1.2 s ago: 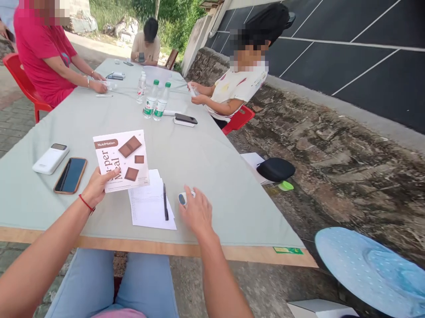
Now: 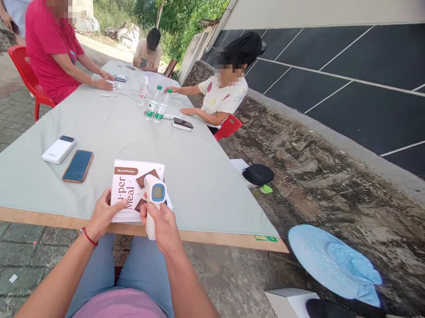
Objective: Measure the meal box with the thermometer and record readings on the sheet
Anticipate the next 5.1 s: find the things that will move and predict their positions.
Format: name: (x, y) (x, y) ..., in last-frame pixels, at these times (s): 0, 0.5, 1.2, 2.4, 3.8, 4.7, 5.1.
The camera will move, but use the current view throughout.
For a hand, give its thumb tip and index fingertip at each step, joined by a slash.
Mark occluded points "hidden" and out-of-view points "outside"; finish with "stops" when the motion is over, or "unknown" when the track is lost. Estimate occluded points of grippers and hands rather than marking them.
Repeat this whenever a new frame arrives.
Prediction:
white Super Meal box: (136, 190) (137, 189) (148, 137) (154, 139) stops
white and blue infrared thermometer: (153, 200) (160, 198) (204, 184) (190, 205) (190, 199) stops
black pen: hidden hidden hidden hidden (183, 205) (171, 213) (165, 211)
left hand: (129, 199)/(122, 189) (131, 197)/(124, 188) (147, 145)/(134, 138) unknown
right hand: (146, 203)/(143, 212) (149, 200)/(145, 209) (187, 187)/(177, 186) (179, 221)/(178, 206) (178, 197)/(173, 193) (151, 209)/(149, 209) (147, 211)/(147, 213)

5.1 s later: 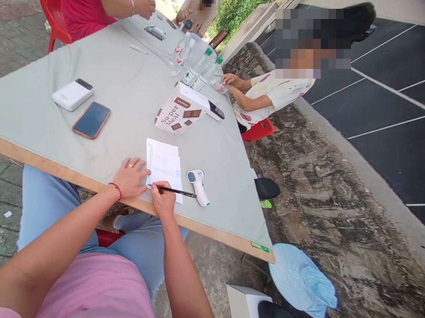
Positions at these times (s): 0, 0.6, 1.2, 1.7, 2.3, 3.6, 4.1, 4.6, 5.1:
white Super Meal box: (181, 110) (181, 110) (181, 110) (181, 110) (181, 110) (181, 110) (181, 110) (179, 104) (150, 148)
white and blue infrared thermometer: (199, 186) (199, 186) (199, 186) (199, 186) (199, 186) (199, 186) (195, 178) (207, 167) (175, 169)
black pen: (173, 190) (170, 190) (173, 190) (173, 189) (173, 190) (167, 175) (163, 159) stops
left hand: (145, 185)/(149, 175) (145, 186)/(149, 174) (145, 185)/(149, 174) (145, 185)/(149, 174) (144, 185)/(149, 174) (138, 175)/(148, 163) (157, 126)/(146, 109) (171, 112)/(159, 98) (141, 150)/(135, 140)
right hand: (154, 185)/(152, 187) (153, 186)/(151, 188) (154, 184)/(153, 187) (154, 185)/(153, 187) (155, 185)/(153, 187) (179, 169)/(175, 160) (189, 182)/(200, 177) (198, 172)/(193, 172) (169, 176)/(159, 184)

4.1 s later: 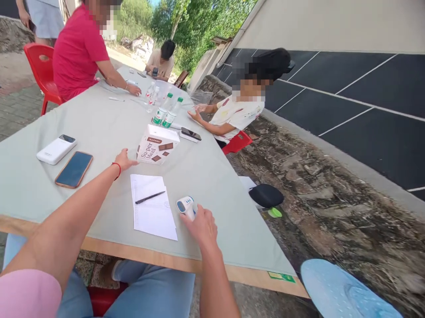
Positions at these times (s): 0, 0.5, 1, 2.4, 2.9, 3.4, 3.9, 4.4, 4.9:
white Super Meal box: (157, 146) (155, 144) (131, 193) (130, 195) (146, 144) (152, 143) (156, 143) stops
white and blue infrared thermometer: (188, 209) (193, 200) (156, 217) (153, 216) (201, 232) (197, 220) (193, 212) stops
black pen: (150, 197) (150, 197) (150, 197) (150, 197) (150, 197) (150, 197) (152, 196) (183, 231) (168, 240)
left hand: (141, 164)/(129, 150) (150, 151)/(138, 140) (122, 197)/(119, 184) (118, 203)/(114, 183) (141, 152)/(134, 145) unknown
right hand: (183, 214)/(194, 206) (184, 207)/(182, 206) (150, 223)/(144, 230) (147, 221)/(141, 225) (192, 232)/(178, 238) (191, 226)/(190, 222) (167, 197)/(164, 194) (169, 219)/(168, 217) (147, 230)/(146, 228)

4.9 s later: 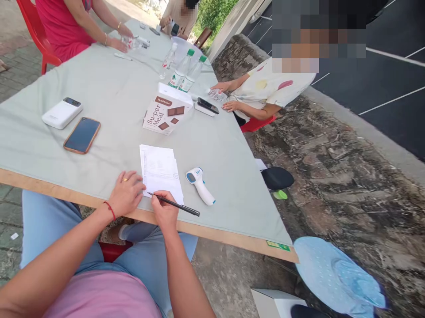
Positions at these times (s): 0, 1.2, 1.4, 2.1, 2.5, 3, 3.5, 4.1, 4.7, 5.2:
black pen: (175, 204) (166, 203) (167, 203) (168, 203) (168, 203) (167, 203) (168, 203) (176, 200) (169, 216) (166, 193)
white paper record sheet: (160, 172) (160, 172) (160, 172) (160, 172) (160, 172) (160, 172) (160, 172) (156, 171) (145, 186) (144, 185)
left hand: (140, 192)/(143, 191) (139, 191)/(143, 190) (139, 192)/(143, 190) (139, 191)/(143, 189) (139, 192)/(143, 190) (139, 192)/(143, 190) (139, 192)/(143, 190) (143, 190)/(142, 174) (129, 206)/(131, 189) (130, 207)/(130, 190)
right hand: (153, 196)/(152, 195) (149, 198)/(148, 199) (149, 197)/(148, 198) (151, 198)/(149, 199) (151, 197)/(149, 199) (151, 198)/(149, 199) (151, 197)/(149, 199) (177, 190)/(175, 186) (160, 198)/(166, 197) (165, 178)/(160, 172)

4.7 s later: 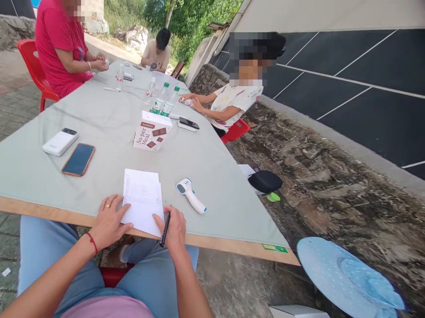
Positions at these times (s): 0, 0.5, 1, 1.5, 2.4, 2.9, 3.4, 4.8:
white Super Meal box: (152, 132) (152, 132) (152, 132) (148, 135) (138, 145) (139, 144) (139, 133) (142, 131)
white and blue infrared thermometer: (190, 194) (190, 194) (184, 186) (180, 179) (148, 150) (150, 150) (176, 172) (174, 182)
black pen: (165, 229) (161, 206) (145, 187) stops
left hand: (128, 222)/(129, 206) (129, 224)/(128, 206) (136, 151)/(125, 138) unknown
right hand: (157, 213)/(163, 211) (160, 193)/(155, 187) (180, 190)/(186, 179) (177, 185)/(177, 184) (143, 151)/(141, 161) (144, 151)/(143, 159) (170, 174)/(165, 175) (171, 190)/(178, 184)

